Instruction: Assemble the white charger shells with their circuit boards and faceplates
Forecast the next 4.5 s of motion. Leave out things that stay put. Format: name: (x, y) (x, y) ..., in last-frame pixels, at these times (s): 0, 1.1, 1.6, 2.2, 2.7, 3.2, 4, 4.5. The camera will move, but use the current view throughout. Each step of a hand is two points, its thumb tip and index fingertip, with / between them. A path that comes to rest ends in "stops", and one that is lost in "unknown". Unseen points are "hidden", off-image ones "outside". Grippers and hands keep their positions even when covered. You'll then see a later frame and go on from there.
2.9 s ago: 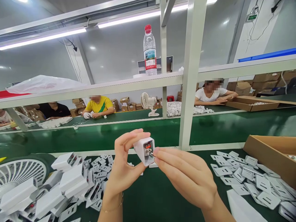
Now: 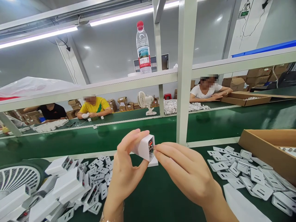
white charger shell with circuit board: (145, 147) (147, 152) (146, 149) (137, 158) (137, 158) (138, 161) (141, 154) (140, 154)
left hand: (148, 152)/(139, 135) (150, 158)/(143, 139) (148, 155)/(141, 137) (131, 163)/(139, 143) (132, 163)/(139, 143) (139, 165)/(133, 144) (142, 159)/(134, 140) (142, 159)/(132, 141)
right hand: (165, 156)/(154, 157) (166, 154)/(160, 164) (165, 157)/(160, 167) (153, 164)/(146, 172) (155, 160)/(146, 171) (155, 166)/(148, 174) (161, 164)/(150, 168) (159, 165)/(150, 170)

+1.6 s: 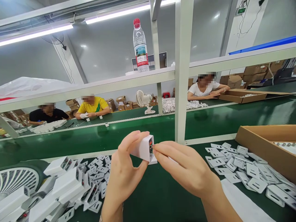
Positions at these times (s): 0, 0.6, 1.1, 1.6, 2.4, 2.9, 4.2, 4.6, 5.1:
white charger shell with circuit board: (144, 147) (135, 156) (135, 156) (136, 159) (139, 153) (138, 153) (138, 153) (138, 153) (137, 150)
left hand: (146, 153)/(139, 135) (129, 161)/(136, 142) (130, 161)/(136, 142) (138, 164)/(130, 142) (140, 157)/(131, 139) (140, 157)/(129, 139) (139, 157)/(133, 139) (143, 158)/(128, 138) (141, 154)/(126, 139)
right hand: (162, 154)/(157, 165) (150, 162)/(145, 170) (153, 158)/(144, 169) (153, 164)/(146, 172) (158, 161)/(148, 166) (156, 163)/(147, 168) (155, 157)/(150, 167) (156, 157)/(148, 164) (155, 152)/(150, 159)

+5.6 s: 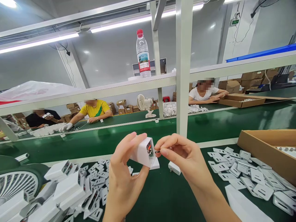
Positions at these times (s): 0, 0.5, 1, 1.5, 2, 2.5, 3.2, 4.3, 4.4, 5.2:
white charger shell with circuit board: (145, 151) (146, 152) (148, 152) (143, 153) (141, 149) (137, 143) (146, 151) (146, 152) stops
left hand: (147, 157)/(136, 140) (148, 157)/(138, 141) (149, 158)/(142, 142) (151, 161)/(130, 140) (150, 158)/(129, 138) (148, 151)/(123, 135) (154, 157)/(135, 141) (152, 157)/(136, 143) (152, 157)/(137, 142) (151, 155)/(140, 144)
right hand: (159, 150)/(162, 153) (156, 152)/(161, 156) (154, 155)/(162, 156) (162, 150)/(165, 154) (157, 159)/(155, 164) (157, 150)/(156, 154) (159, 153)/(161, 158) stops

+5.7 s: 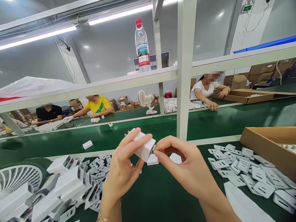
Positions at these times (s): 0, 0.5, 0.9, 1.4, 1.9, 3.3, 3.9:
white charger shell with circuit board: (144, 146) (145, 149) (144, 149) (144, 149) (132, 149) (68, 171) (128, 153)
white charger shell with plug prongs: (153, 160) (153, 160) (153, 160) (153, 160) (153, 160) (152, 145) hidden
thin white scrap strip: hidden hidden hidden (154, 151) (146, 150) (145, 197) (145, 197)
left hand: (141, 154)/(142, 141) (146, 156)/(140, 142) (148, 155)/(136, 140) (152, 158)/(132, 137) (143, 159)/(118, 135) (79, 171)/(76, 155) (133, 157)/(129, 139)
right hand: (157, 150)/(158, 158) (154, 151)/(157, 158) (155, 150)/(157, 156) (158, 149)/(160, 155) (147, 149)/(147, 151) (151, 153)/(147, 141) (142, 133)/(139, 123)

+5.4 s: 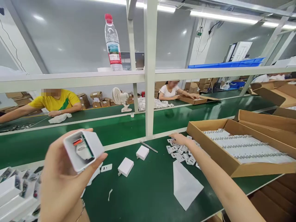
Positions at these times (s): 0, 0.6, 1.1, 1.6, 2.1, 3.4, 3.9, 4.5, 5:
white charger shell with circuit board: (83, 149) (116, 143) (132, 151) (134, 151) (133, 149) (128, 146) (127, 146) (133, 148) (132, 147)
white faceplate with USB slots: hidden (154, 133) (144, 140) (135, 146) (135, 145) (129, 144) (130, 145) (135, 148) (134, 147)
left hand: (105, 149)/(86, 132) (121, 148)/(114, 132) (132, 156)/(134, 138) (137, 160)/(135, 139) (134, 159)/(134, 137) (131, 154)/(128, 133) (125, 148)/(132, 134) (130, 147)/(135, 137) (130, 146)/(135, 137)
right hand: (169, 140)/(168, 137) (155, 125)/(149, 123) (148, 132)/(143, 128) (139, 136)/(135, 133) (139, 135)/(136, 133) (127, 144)/(126, 133) (127, 144)/(127, 134) (133, 137)/(130, 139) (131, 136)/(125, 131)

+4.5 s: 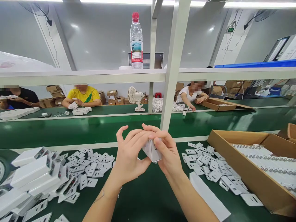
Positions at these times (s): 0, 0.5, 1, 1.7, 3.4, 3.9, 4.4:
white charger shell with plug prongs: (138, 172) (138, 172) (138, 172) (138, 172) hidden (156, 138) (147, 142)
right hand: (154, 138)/(151, 139) (152, 137)/(144, 130) (159, 140)/(141, 129) (141, 171)/(141, 127) unknown

